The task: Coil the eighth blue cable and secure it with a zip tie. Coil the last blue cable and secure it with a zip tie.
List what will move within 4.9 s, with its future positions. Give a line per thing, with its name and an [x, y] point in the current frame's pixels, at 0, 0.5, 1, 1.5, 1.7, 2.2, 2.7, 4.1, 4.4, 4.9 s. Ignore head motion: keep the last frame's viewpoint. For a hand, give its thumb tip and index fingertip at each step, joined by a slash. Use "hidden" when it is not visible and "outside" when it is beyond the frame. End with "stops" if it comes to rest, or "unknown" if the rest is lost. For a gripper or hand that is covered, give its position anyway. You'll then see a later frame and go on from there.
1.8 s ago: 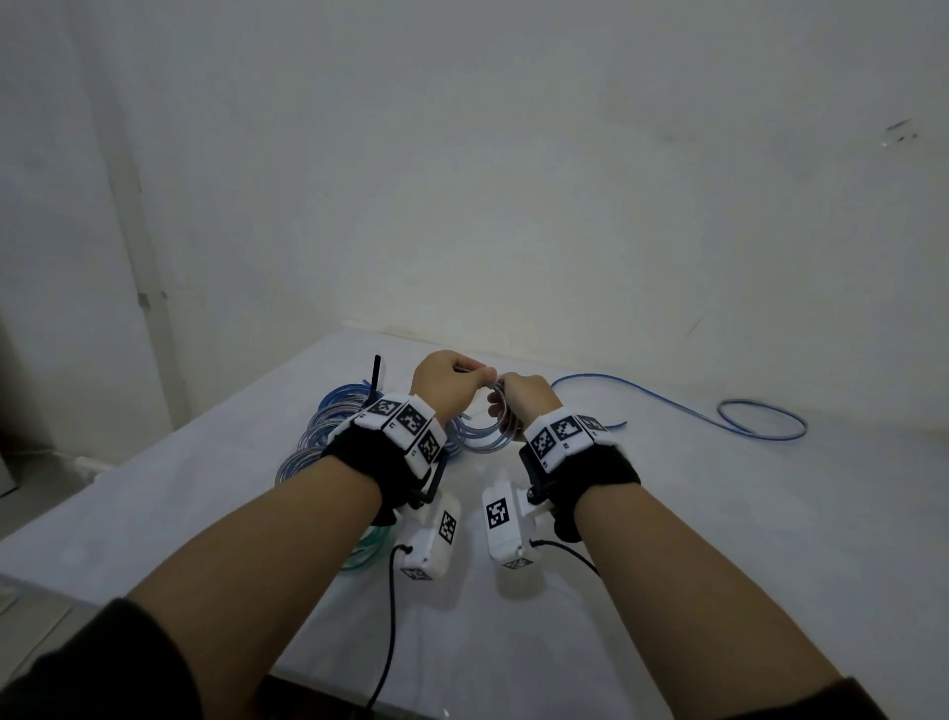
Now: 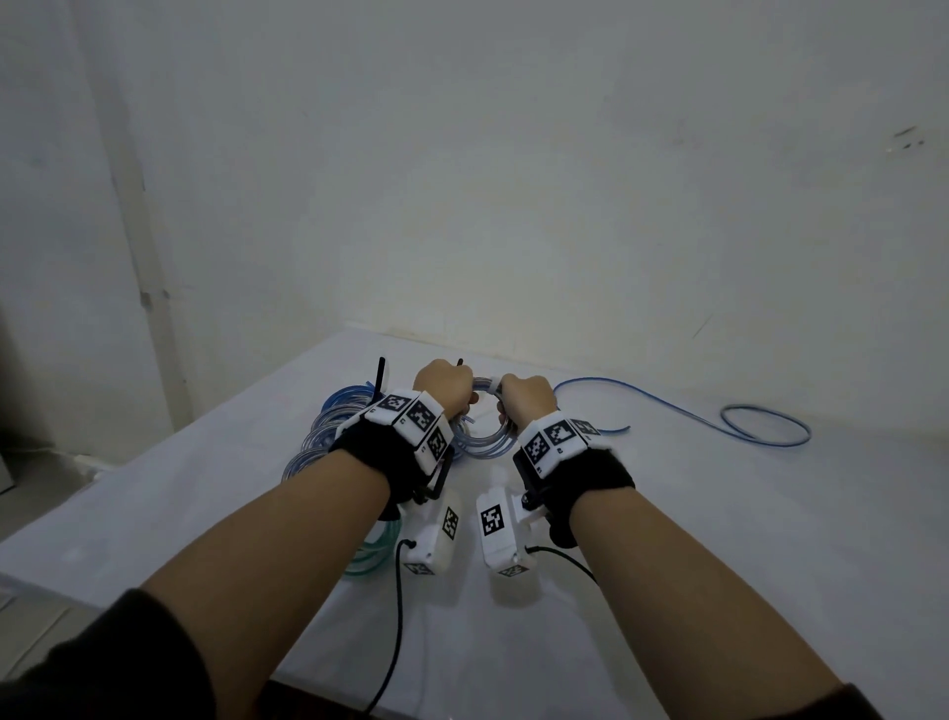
blue cable coil: [483, 419] [492, 414] [491, 415] [490, 410] [491, 412] [497, 409] [491, 407] [441, 433] [448, 438] hidden
white zip tie: [494, 384] [500, 377] [500, 382] [500, 376] [501, 378] [509, 371] [509, 372] [442, 402] [450, 412] hidden
left hand: [463, 367]/[472, 389] [469, 379]/[486, 390] [473, 369]/[479, 393] [470, 366]/[473, 379] [472, 372]/[476, 385] [502, 348]/[502, 388] [499, 355]/[500, 384] [446, 335]/[443, 333] [469, 313]/[465, 308] [554, 333]/[549, 326]
right hand: [502, 388]/[498, 404] [512, 371]/[509, 390] [502, 373]/[494, 390] [504, 371]/[495, 387] [504, 373]/[495, 395] [510, 370]/[515, 383] [503, 357]/[504, 362] [457, 426]/[448, 428] [458, 423]/[460, 422] [605, 420]/[613, 425]

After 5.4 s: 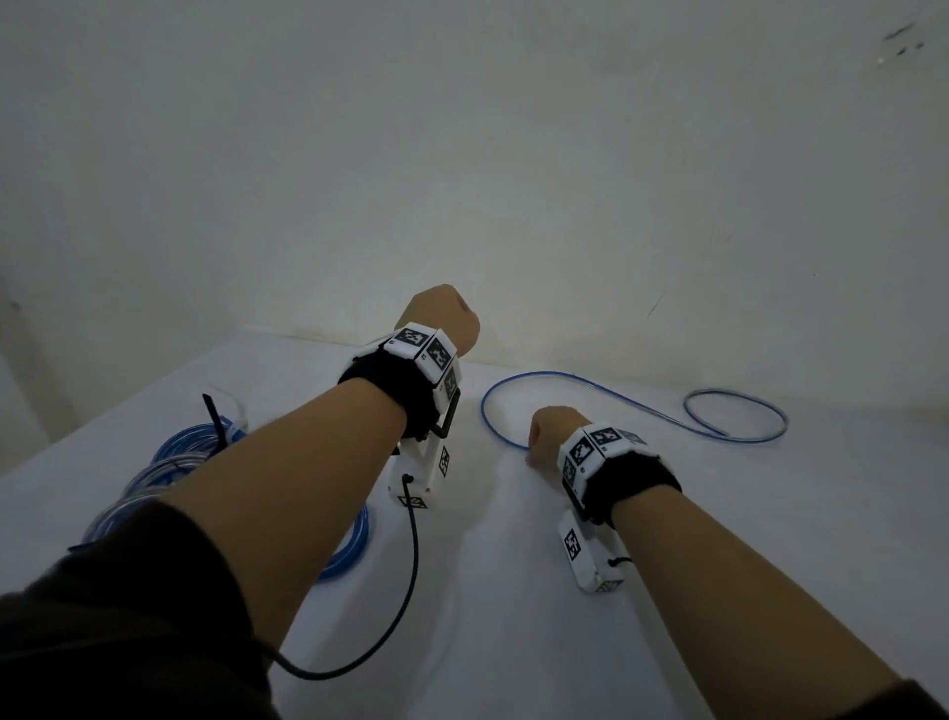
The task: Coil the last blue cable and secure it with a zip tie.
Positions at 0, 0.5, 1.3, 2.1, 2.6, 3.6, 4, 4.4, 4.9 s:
long blue cable: [635, 402] [587, 430] [569, 629] [561, 479] [529, 434] [505, 503] [503, 462] [505, 432] [483, 421]
left hand: [463, 312]/[461, 324] [518, 346]/[517, 368] [458, 269]/[491, 296] [488, 428]/[503, 459] [480, 369]/[506, 375] [414, 287]/[440, 316] [456, 294]/[452, 338] [468, 328]/[450, 368] [467, 376]/[474, 427]
right hand: [533, 458]/[539, 457] [527, 359]/[523, 360] [486, 463]/[468, 502] [563, 440]/[599, 448] [550, 424]/[528, 407] [517, 465]/[502, 488] [547, 426]/[549, 441] [574, 356]/[599, 365] [541, 370]/[527, 397]

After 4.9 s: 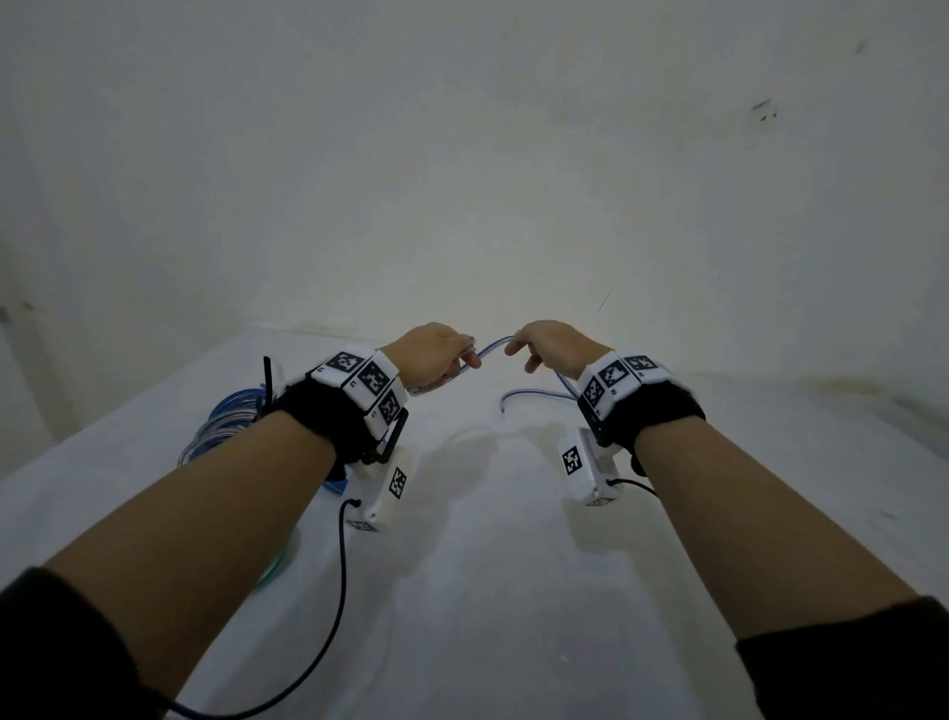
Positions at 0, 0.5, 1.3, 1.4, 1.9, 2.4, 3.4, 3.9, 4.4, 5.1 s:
long blue cable: [488, 349] [495, 337] [472, 320] [469, 316] [474, 317] [499, 315] [523, 364] [520, 374] [521, 388] [527, 382]
left hand: [468, 336]/[474, 371] [494, 347]/[510, 365] [476, 303]/[500, 319] [479, 300]/[504, 317] [447, 280]/[472, 293] [475, 270]/[494, 290] [511, 322]/[515, 351] [495, 329]/[506, 352] [522, 330]/[520, 362] [515, 327]/[531, 354]
right hand: [519, 334]/[508, 357] [513, 338]/[510, 346] [513, 382]/[505, 388] [518, 382]/[512, 385] [534, 378]/[518, 394] [553, 388]/[554, 395] [559, 363]/[572, 355] [583, 370]/[581, 349] [555, 339]/[537, 331] [564, 330]/[556, 347]

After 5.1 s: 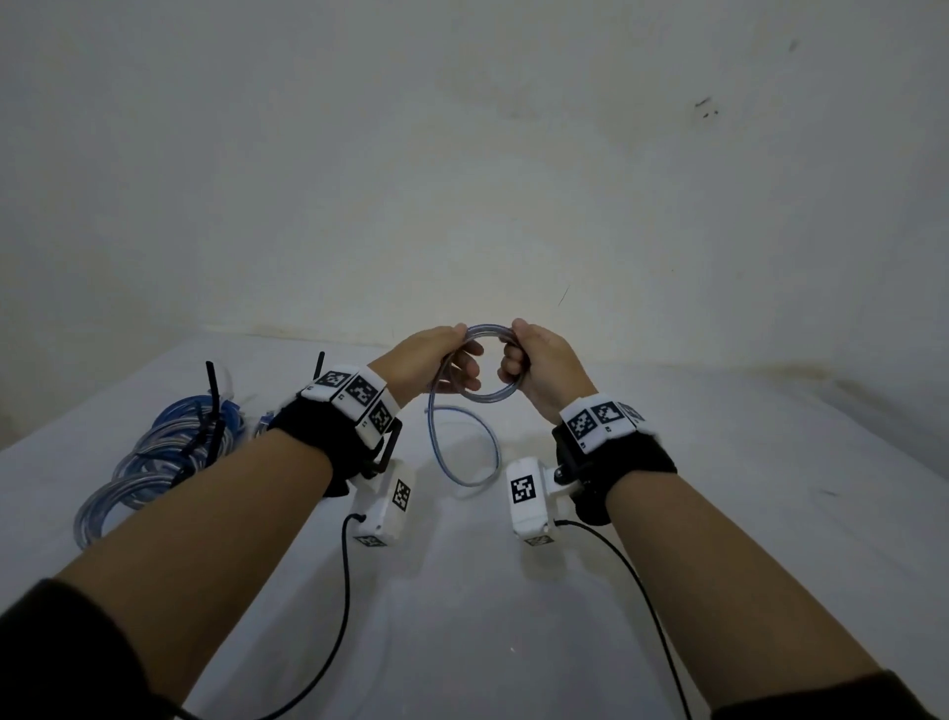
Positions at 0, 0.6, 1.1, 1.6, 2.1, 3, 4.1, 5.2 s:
long blue cable: [477, 379] [483, 370] [490, 367] [489, 382] [505, 354] [479, 387] [493, 392] [485, 326]
left hand: [463, 323]/[480, 350] [468, 313]/[482, 341] [469, 315]/[490, 344] [490, 313]/[495, 343] [474, 306]/[485, 335] [498, 318]/[494, 352] [496, 343]/[499, 347] [448, 296]/[478, 309]
right hand: [514, 325]/[505, 342] [524, 320]/[513, 342] [533, 323]/[519, 335] [518, 325]/[498, 338] [537, 325]/[528, 335] [507, 336]/[492, 359] [511, 338]/[504, 360] [511, 401]/[493, 402]

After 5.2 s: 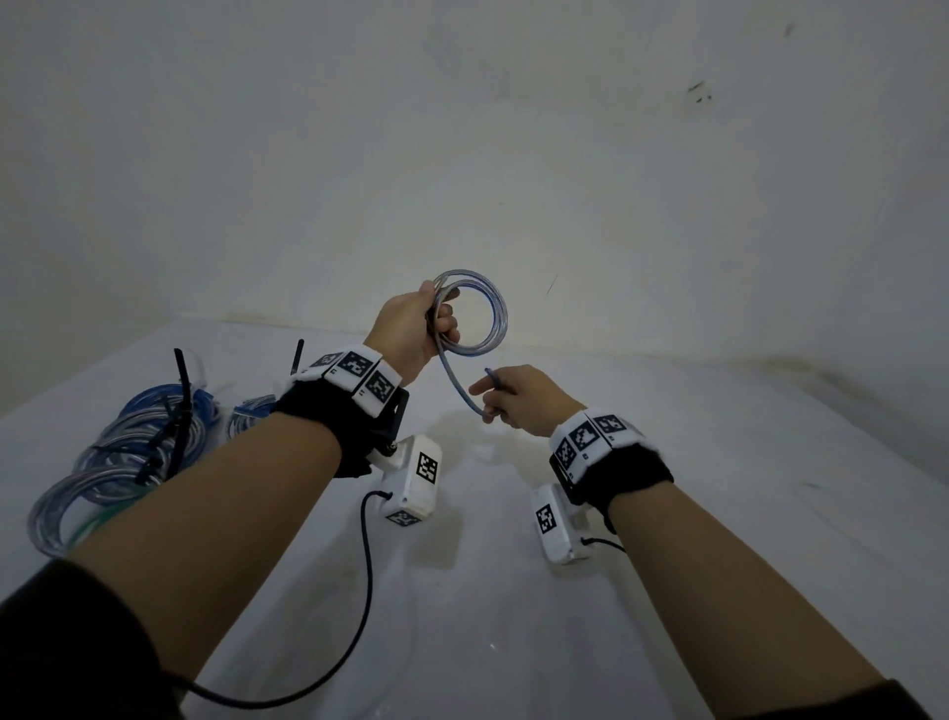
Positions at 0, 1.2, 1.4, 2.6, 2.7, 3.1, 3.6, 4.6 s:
long blue cable: [470, 315] [472, 385] [483, 391] [762, 425] [754, 421] [681, 399] [549, 372] [466, 361]
white zip tie: hidden hidden hidden hidden hidden [760, 389] [565, 387] [486, 317]
left hand: [431, 282]/[462, 297] [470, 330]/[479, 347] [486, 329]/[483, 353] [747, 369]/[754, 385] [739, 366]/[745, 382] [676, 349]/[677, 368] [539, 323]/[536, 336] [469, 306]/[466, 310]
right hand: [495, 392]/[478, 393] [506, 344]/[493, 341] [512, 350]/[499, 348] [815, 526]/[834, 529] [826, 539]/[833, 532] [765, 389]/[769, 392] [608, 381]/[598, 384] [498, 311]/[492, 324]

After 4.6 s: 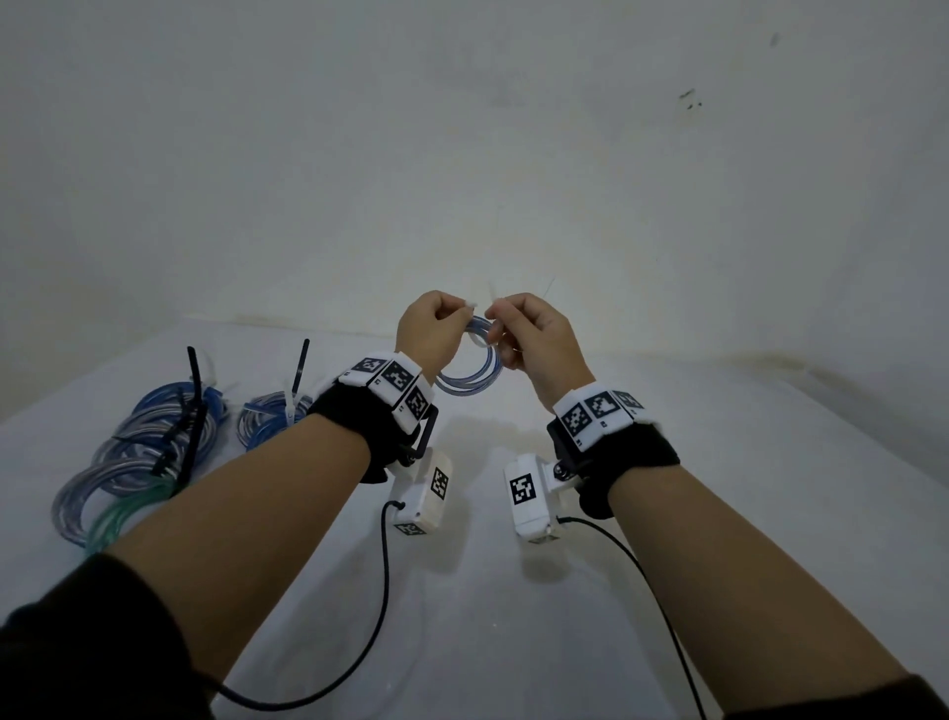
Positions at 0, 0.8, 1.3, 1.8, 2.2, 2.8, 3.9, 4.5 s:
long blue cable: [467, 356] [450, 357] [452, 361] [458, 361] [464, 362] [467, 383] [399, 364] [283, 443]
white zip tie: [486, 315] [468, 316] [473, 320] [477, 326] [490, 326] [487, 342] [411, 301] [309, 400]
left hand: [470, 305]/[467, 308] [461, 310]/[462, 313] [468, 312]/[468, 315] [466, 321]/[470, 324] [475, 319]/[480, 325] [473, 330]/[479, 337] [374, 305]/[374, 297] [255, 355]/[258, 362]
right hand: [498, 308]/[492, 320] [483, 331]/[479, 344] [488, 336]/[481, 350] [484, 322]/[483, 332] [491, 314]/[489, 317] [485, 314]/[490, 329] [412, 334]/[411, 330] [313, 421]/[311, 420]

